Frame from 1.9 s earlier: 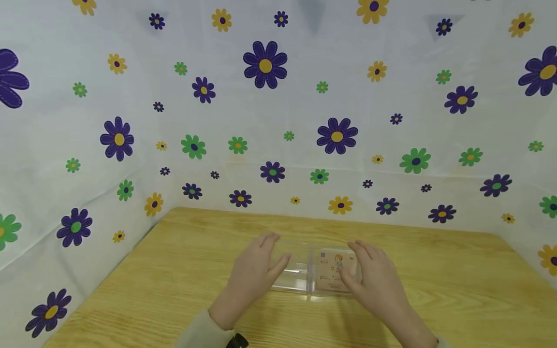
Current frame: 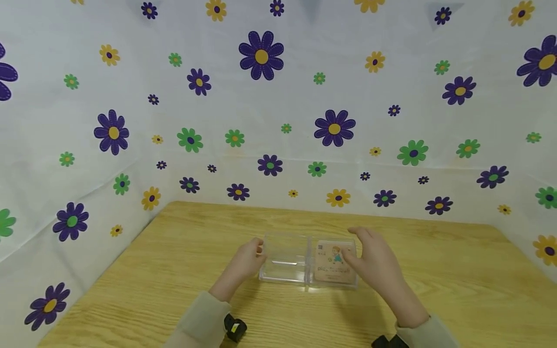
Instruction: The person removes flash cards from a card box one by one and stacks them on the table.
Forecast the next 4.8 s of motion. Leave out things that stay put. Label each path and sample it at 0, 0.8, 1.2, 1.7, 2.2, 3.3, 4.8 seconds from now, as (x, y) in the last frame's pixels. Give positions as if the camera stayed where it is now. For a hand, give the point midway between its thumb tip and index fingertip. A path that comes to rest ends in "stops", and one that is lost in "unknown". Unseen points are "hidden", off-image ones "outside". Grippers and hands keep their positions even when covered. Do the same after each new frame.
peach "play football" flash card: (334, 262) (334, 262) (334, 260) (335, 261) (334, 261) (336, 260) (357, 244)
right hand: (332, 235) (330, 234) (330, 238) (330, 240) (331, 242) (334, 237) (358, 225)

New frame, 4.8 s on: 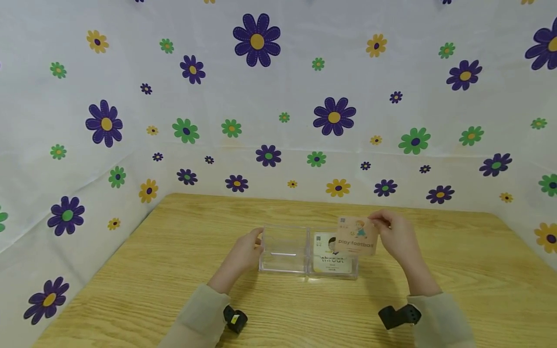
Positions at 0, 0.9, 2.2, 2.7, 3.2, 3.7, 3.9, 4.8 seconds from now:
peach "play football" flash card: (357, 236) (381, 243) (383, 266) (383, 268) (383, 270) stops
right hand: (358, 217) (379, 223) (381, 247) (381, 252) stops

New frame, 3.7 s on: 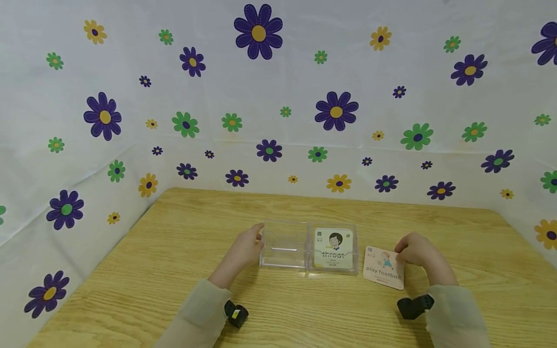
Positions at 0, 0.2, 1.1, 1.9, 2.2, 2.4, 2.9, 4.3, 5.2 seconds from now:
right hand: (382, 252) (382, 252) (383, 251) (375, 235) (367, 228) (361, 224) (339, 226) (330, 232) (331, 232)

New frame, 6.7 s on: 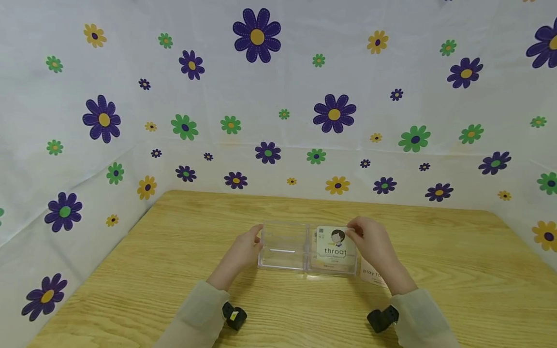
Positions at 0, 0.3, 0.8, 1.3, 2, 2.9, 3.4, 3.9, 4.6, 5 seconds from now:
pale yellow "throat" flash card: (335, 246) (335, 244) (335, 241) (333, 235) (346, 237) (379, 245) (383, 257) (382, 262) stops
right hand: (333, 226) (333, 224) (334, 221) (337, 218) (350, 221) (380, 226) (381, 237) (380, 242) (382, 245) (384, 246)

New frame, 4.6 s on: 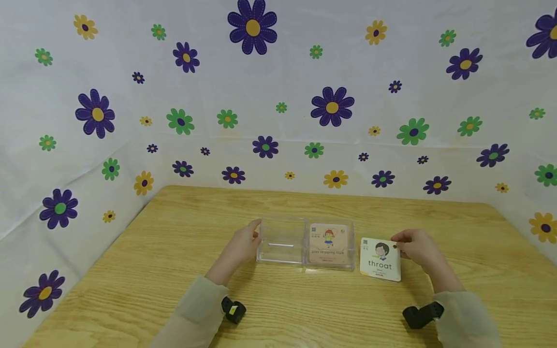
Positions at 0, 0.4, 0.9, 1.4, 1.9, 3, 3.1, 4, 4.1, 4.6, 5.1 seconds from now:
right hand: (380, 238) (382, 240) (381, 242) (380, 242) (379, 242) (381, 242) (380, 242) (380, 243) (380, 242) (380, 241) (371, 229)

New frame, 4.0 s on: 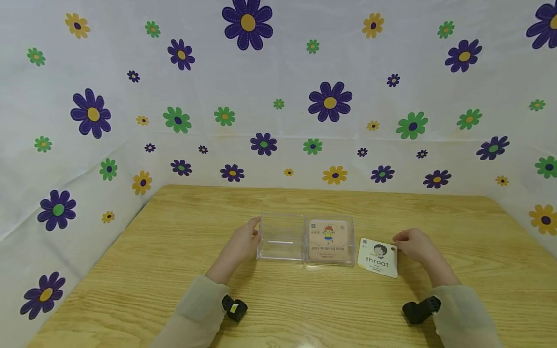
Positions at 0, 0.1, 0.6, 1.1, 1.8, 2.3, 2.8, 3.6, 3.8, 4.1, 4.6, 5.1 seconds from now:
right hand: (380, 238) (380, 238) (380, 236) (370, 225) (337, 213) (324, 217) (323, 221) (322, 224) (321, 224) (322, 225) (322, 223) (324, 220)

